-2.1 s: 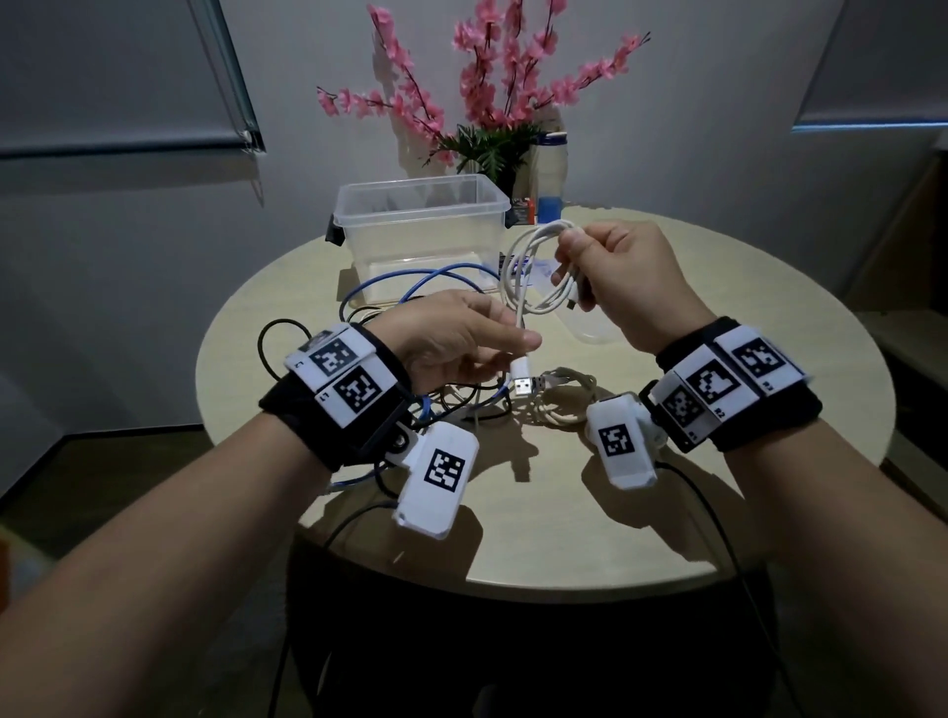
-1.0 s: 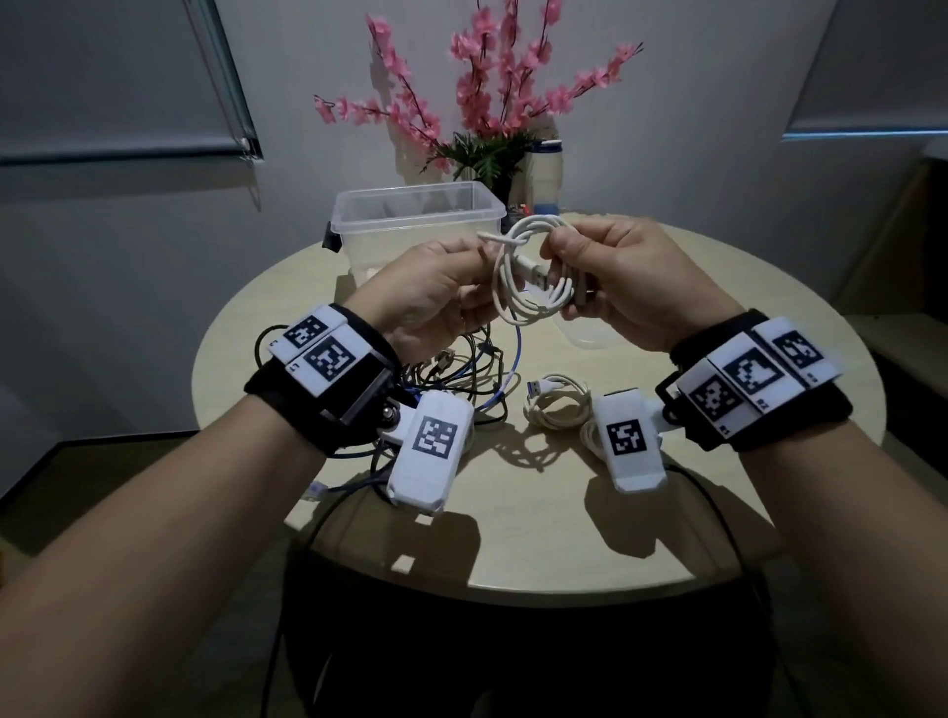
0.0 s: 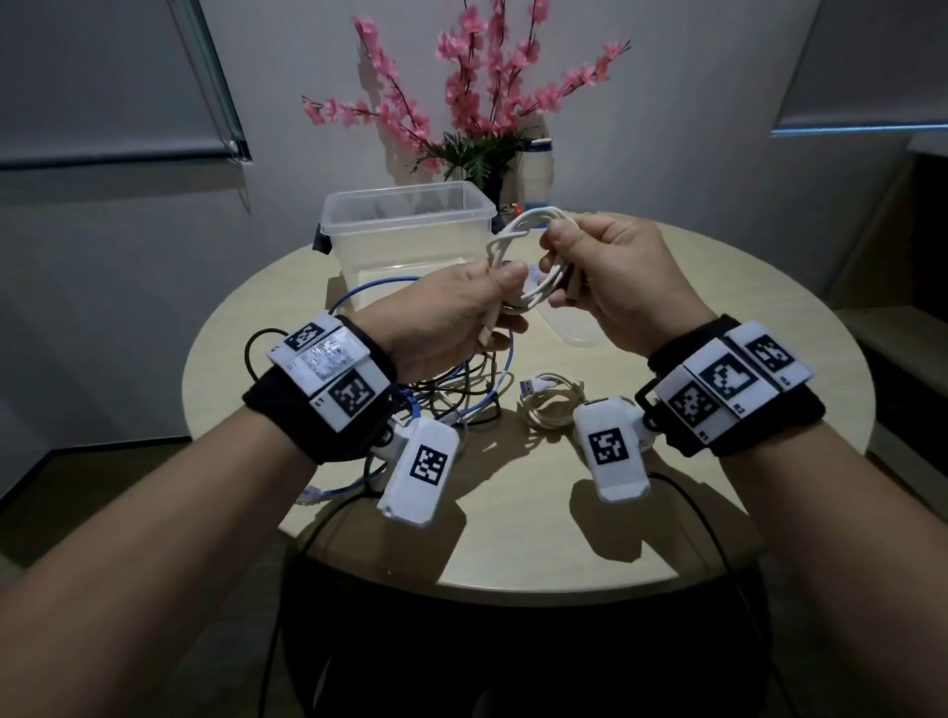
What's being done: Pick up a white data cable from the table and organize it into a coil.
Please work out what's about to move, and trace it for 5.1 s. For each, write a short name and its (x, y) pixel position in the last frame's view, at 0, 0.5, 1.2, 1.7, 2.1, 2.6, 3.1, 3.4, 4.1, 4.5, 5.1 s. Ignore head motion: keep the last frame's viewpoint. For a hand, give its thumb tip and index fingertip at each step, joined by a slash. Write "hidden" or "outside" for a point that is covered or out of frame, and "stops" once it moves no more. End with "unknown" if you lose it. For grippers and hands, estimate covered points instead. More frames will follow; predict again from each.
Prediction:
white USB data cable: (530, 261) (552, 226) (541, 252) (527, 277) (519, 288) (528, 280) (538, 260) (541, 269) (528, 283) (522, 289) (540, 314)
left hand: (524, 270)/(547, 290) (495, 275)/(504, 269) (512, 222)/(525, 256) (542, 316)/(538, 306) (531, 354)/(526, 330) (539, 332)/(531, 306) (514, 277)/(508, 276) (526, 320)/(502, 277) (493, 290)/(470, 269) (507, 266)/(493, 263) (529, 270)/(535, 311)
right hand: (550, 228)/(539, 248) (578, 197)/(566, 213) (557, 225)/(541, 237) (537, 239)/(529, 260) (524, 256)/(513, 278) (540, 244)/(529, 269) (550, 247)/(542, 252) (551, 250)/(536, 251) (536, 267)/(526, 281) (532, 271)/(520, 280) (537, 258)/(535, 263)

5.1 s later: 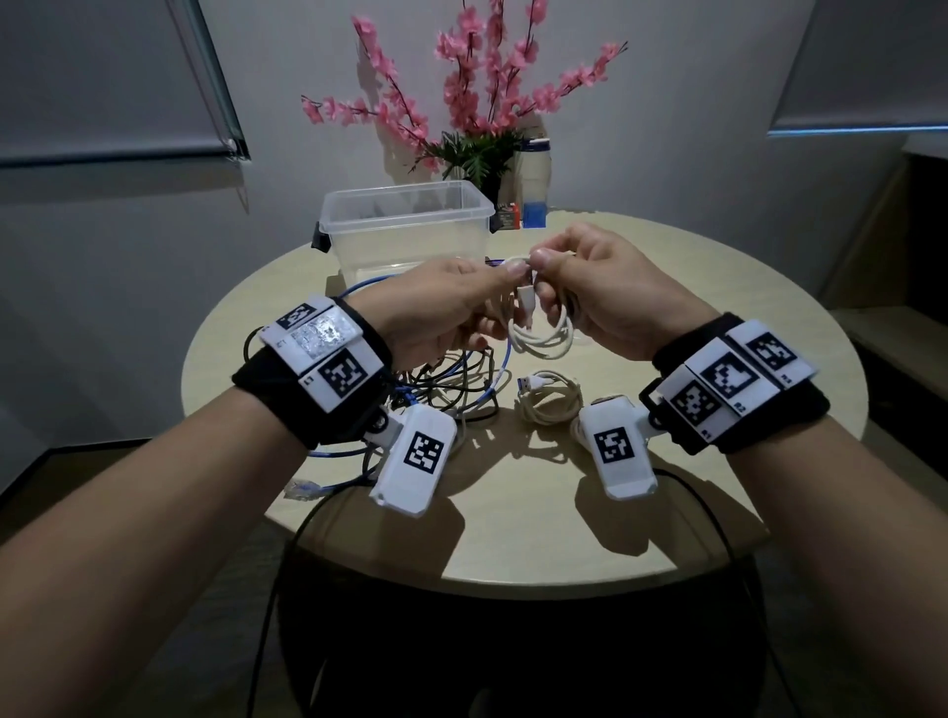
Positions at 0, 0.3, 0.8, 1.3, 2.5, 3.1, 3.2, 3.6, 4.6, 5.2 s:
white USB data cable: (538, 311) (526, 316) (518, 292) (518, 295) (532, 272) (531, 282) (533, 283) (525, 292) (521, 303) (531, 293)
left hand: (526, 267)/(533, 308) (517, 281)/(532, 309) (512, 289)/(513, 287) (503, 247)/(515, 277) (512, 240)/(522, 266) (507, 245)/(523, 256) (509, 244)/(528, 261) (512, 243)/(515, 264) (511, 236)/(503, 261) (515, 249)/(509, 253)
right hand: (535, 255)/(532, 261) (511, 266)/(511, 269) (525, 286)/(504, 277) (517, 316)/(517, 252) (563, 212)/(554, 221) (549, 238)/(540, 231) (552, 239)/(536, 231) (524, 269)/(513, 248) (519, 272)/(507, 248) (528, 260)/(522, 237)

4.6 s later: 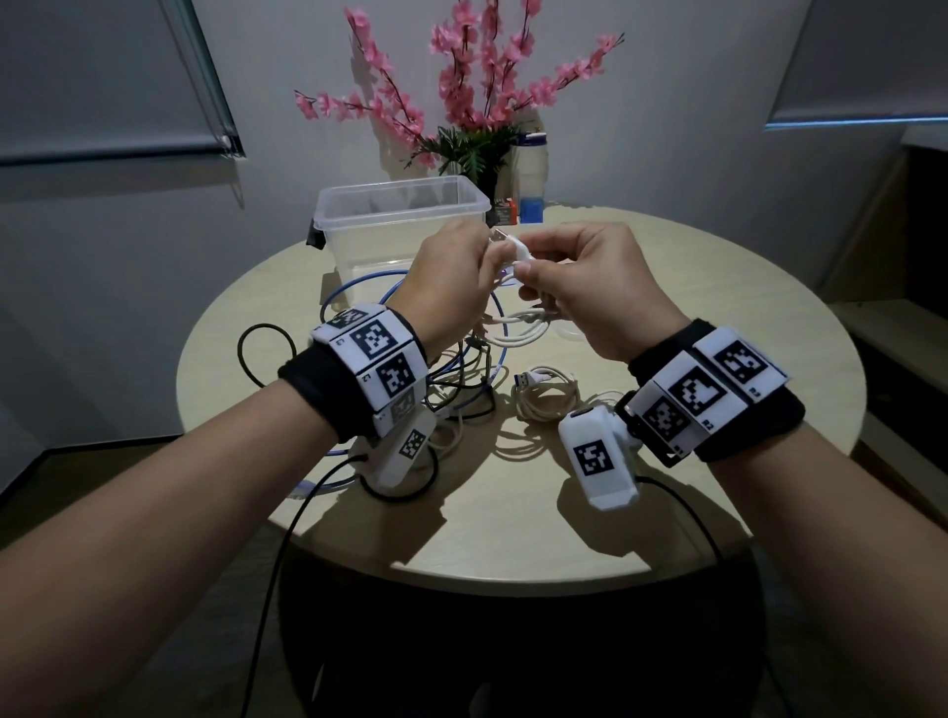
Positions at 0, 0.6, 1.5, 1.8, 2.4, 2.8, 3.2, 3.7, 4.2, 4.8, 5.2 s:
white USB data cable: (517, 299) (527, 288) (528, 303) (526, 301) (517, 293) (523, 290) (520, 286) (517, 278) (517, 294) (497, 297) (514, 309)
left hand: (506, 231)/(498, 256) (510, 244)/(504, 248) (496, 269)/(498, 255) (489, 266)/(496, 248) (484, 248)/(483, 253) (494, 253)/(509, 272) (498, 252)/(510, 263) (493, 245)/(473, 231) (511, 262)/(503, 272) (502, 271)/(484, 267) (503, 271)/(489, 272)
right hand: (514, 268)/(502, 243) (523, 256)/(517, 232) (523, 258)/(508, 269) (524, 257)/(511, 258) (502, 264)/(492, 247) (512, 255)/(494, 251) (519, 249)/(507, 219) (530, 251)/(523, 233) (527, 264)/(523, 244) (510, 277)/(502, 264) (519, 261)/(517, 256)

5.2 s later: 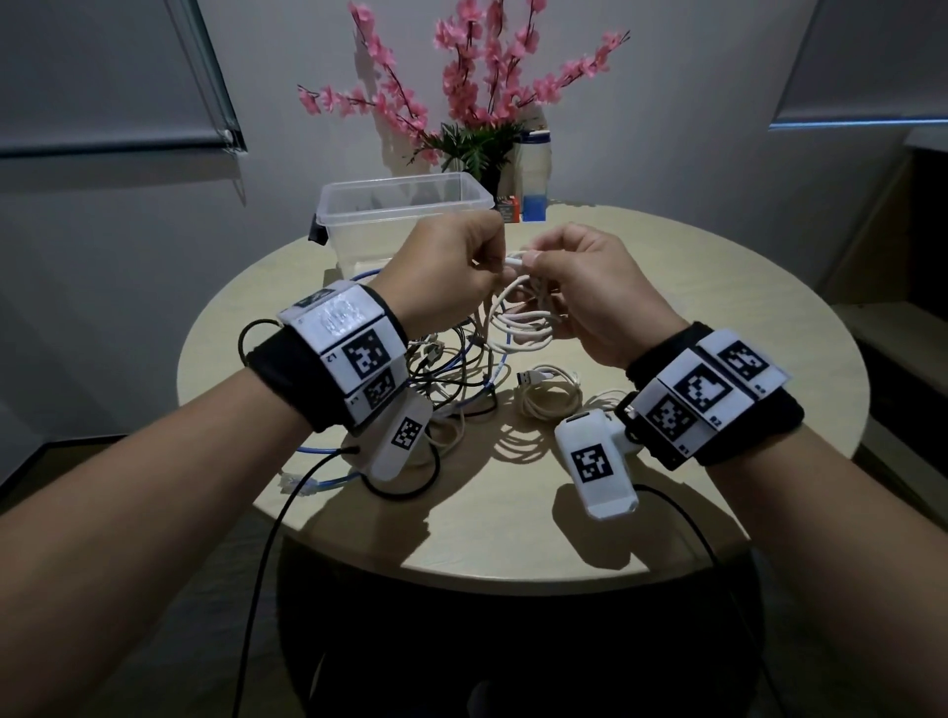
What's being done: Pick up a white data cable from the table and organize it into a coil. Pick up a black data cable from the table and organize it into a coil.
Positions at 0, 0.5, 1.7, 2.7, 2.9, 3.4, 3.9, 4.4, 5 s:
white USB data cable: (518, 306) (503, 313) (507, 273) (586, 346) (605, 354) (565, 367) stops
black data cable: hidden hidden hidden hidden hidden (451, 340) (483, 270) (492, 277) (491, 175)
tangle of blue, black and white cables: (440, 364) (440, 364) (440, 364) (440, 364) (445, 383) (431, 395) (417, 401) (410, 401) (414, 380)
left hand: (507, 269)/(494, 269) (505, 258)/(491, 252) (496, 225)/(509, 240) (507, 380)/(483, 373) (463, 429)/(452, 393) (451, 319)/(463, 315) (476, 279)/(482, 271) (480, 300)/(470, 301) (420, 298)/(430, 295)
right hand: (523, 258)/(522, 253) (508, 276)/(502, 254) (510, 266)/(520, 250) (604, 336)/(606, 319) (624, 347)/(619, 316) (587, 345)/(583, 341) (513, 274)/(516, 223) (499, 278)/(501, 285) (574, 208)/(554, 225)

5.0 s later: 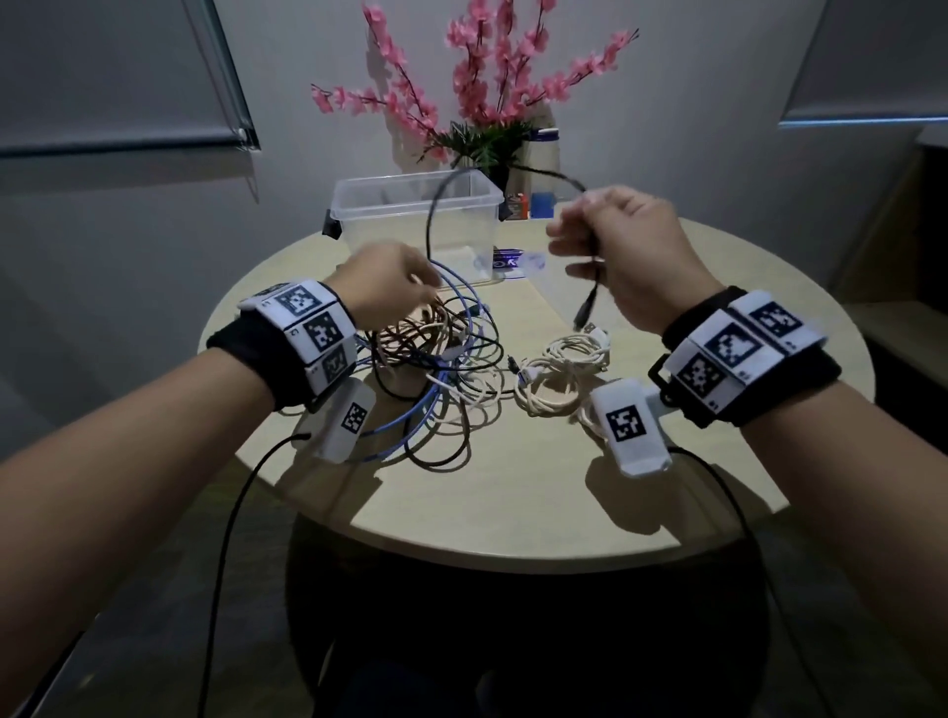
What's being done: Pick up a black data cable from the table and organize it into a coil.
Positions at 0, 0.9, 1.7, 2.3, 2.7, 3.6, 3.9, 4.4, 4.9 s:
black data cable: (504, 167) (506, 228) (555, 221) (561, 222) (522, 278) (534, 221) (577, 193) (606, 184) (616, 172)
tangle of blue, black and white cables: (430, 363) (428, 351) (412, 344) (422, 364) (429, 350) (445, 351) (436, 350) (433, 347) (447, 348)
left hand: (432, 288)/(442, 286) (470, 223)/(458, 216) (369, 278)/(363, 275) (454, 340)/(458, 337) (498, 251)/(506, 249) (496, 322)/(484, 319) (475, 328)/(456, 309) (449, 340)/(451, 307) (510, 355)/(502, 355)
right hand: (584, 199)/(564, 216) (491, 262)/(480, 279) (549, 229)/(537, 256) (554, 220)/(539, 249) (481, 293)/(479, 282) (528, 210)/(519, 228) (581, 173)/(565, 192) (609, 161)/(588, 176) (613, 141)/(587, 162)

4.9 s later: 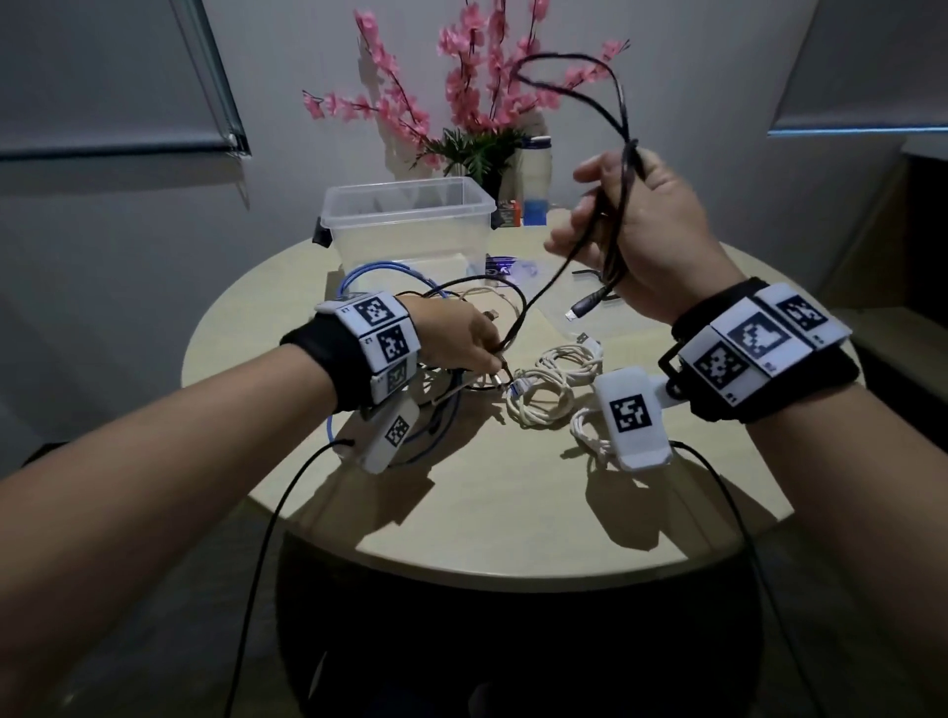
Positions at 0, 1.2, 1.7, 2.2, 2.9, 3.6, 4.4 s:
black data cable: (607, 185) (624, 206) (539, 275) (524, 263) (624, 162) (504, 245) (458, 261)
left hand: (502, 366)/(494, 366) (458, 367)/(442, 363) (452, 327)/(450, 314) (445, 325)/(447, 321) (461, 314)/(455, 315) (461, 250)/(459, 251) (404, 159)/(403, 152)
right hand: (604, 153)/(578, 175) (625, 173)/(609, 180) (548, 254)/(539, 256) (537, 254)/(530, 274) (634, 151)/(625, 168) (483, 275)/(482, 271) (466, 304)/(481, 310)

